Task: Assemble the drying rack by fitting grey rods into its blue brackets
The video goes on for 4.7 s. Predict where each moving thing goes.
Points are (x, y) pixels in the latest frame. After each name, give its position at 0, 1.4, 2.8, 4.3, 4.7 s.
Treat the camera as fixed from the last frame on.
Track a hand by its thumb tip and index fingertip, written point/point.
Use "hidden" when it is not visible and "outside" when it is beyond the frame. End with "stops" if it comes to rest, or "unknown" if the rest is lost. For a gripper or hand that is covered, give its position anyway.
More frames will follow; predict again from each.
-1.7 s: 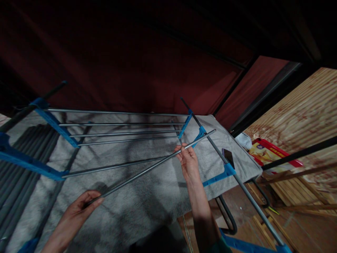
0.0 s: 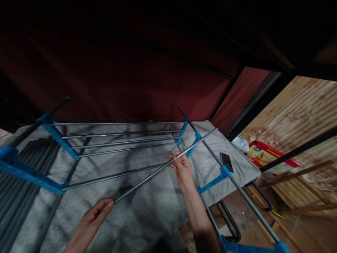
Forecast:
grey metal rod: (164, 166) (169, 166) (172, 162) (177, 150) (173, 144)
left hand: (114, 203)/(113, 203) (129, 205)/(125, 205) (128, 203)/(128, 200) (141, 203)/(142, 213) (144, 211)/(148, 210)
right hand: (174, 157)/(176, 154) (169, 164)/(172, 161) (166, 166)/(169, 162) (150, 187)/(153, 181) (152, 185)/(153, 178)

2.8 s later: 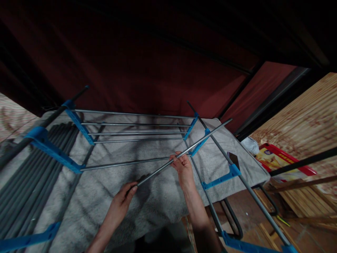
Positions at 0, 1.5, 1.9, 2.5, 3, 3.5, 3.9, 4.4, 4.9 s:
grey metal rod: (181, 155) (186, 144) (182, 138) (175, 130) (170, 123) (113, 129) (131, 150) (138, 162) (141, 170)
left hand: (138, 188)/(137, 186) (150, 190)/(149, 199) (151, 198)/(154, 197) (151, 187)/(151, 186) (160, 170)/(161, 161) (160, 166)/(159, 162) (153, 158)/(151, 156) (140, 164)/(134, 161) (108, 165)/(110, 164)
right hand: (175, 158)/(177, 155) (158, 176)/(161, 171) (160, 174)/(161, 168) unknown

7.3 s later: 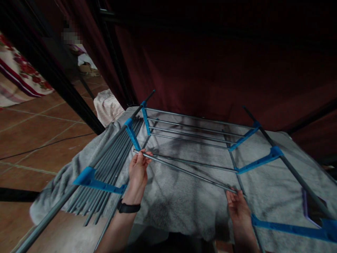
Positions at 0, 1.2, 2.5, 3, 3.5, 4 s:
left hand: (143, 151)/(146, 151) (158, 157)/(154, 156) (166, 162)/(162, 160) (173, 167)/(169, 164) (176, 169)/(172, 165) (180, 169)/(177, 166)

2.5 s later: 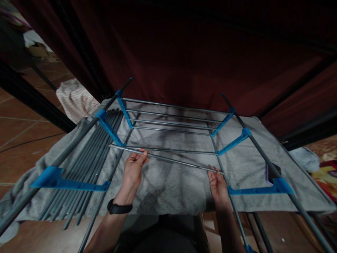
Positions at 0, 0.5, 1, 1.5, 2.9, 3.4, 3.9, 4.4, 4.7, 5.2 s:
grey metal rod: (166, 159) (166, 160) (166, 160) (167, 159) (150, 143) (138, 129) (148, 103) (174, 97) (180, 91) (215, 99)
left hand: (149, 153)/(145, 152) (156, 157)/(152, 155) (159, 158)/(156, 155) (163, 158)/(161, 156) (171, 154)/(170, 152) (172, 156)/(172, 152) (175, 162)/(176, 157) (178, 173)/(180, 171) (175, 174)/(177, 173) (167, 172)/(170, 169)
right hand: (217, 171)/(216, 171) (216, 173)/(217, 172) (217, 172)/(216, 171) (219, 172)/(217, 172) (204, 171)/(202, 169) (187, 173)/(186, 171) (178, 175)/(176, 174) (175, 177)/(172, 171) (176, 178)/(173, 173) (180, 165)/(178, 159)

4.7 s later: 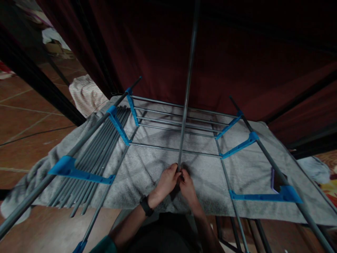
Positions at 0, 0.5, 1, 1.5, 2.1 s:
grey metal rod: (188, 91) (223, 101) (231, 156) (228, 157) (219, 158)
left hand: (179, 173)/(180, 173) (171, 171)/(173, 168) (164, 167)/(168, 165) (159, 167)/(165, 163) (148, 165)/(152, 161)
right hand: (179, 177)/(176, 172) (184, 164)/(183, 158) (189, 162)/(190, 157) (198, 160)/(198, 156) (211, 157)/(211, 154)

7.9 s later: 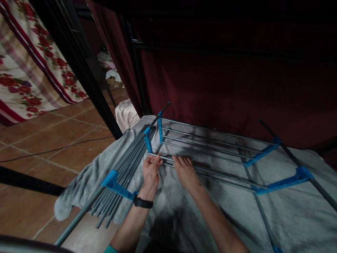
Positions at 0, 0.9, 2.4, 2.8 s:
left hand: (160, 156)/(156, 159) (155, 147)/(152, 146) (155, 156)/(153, 150) (155, 155)/(154, 151)

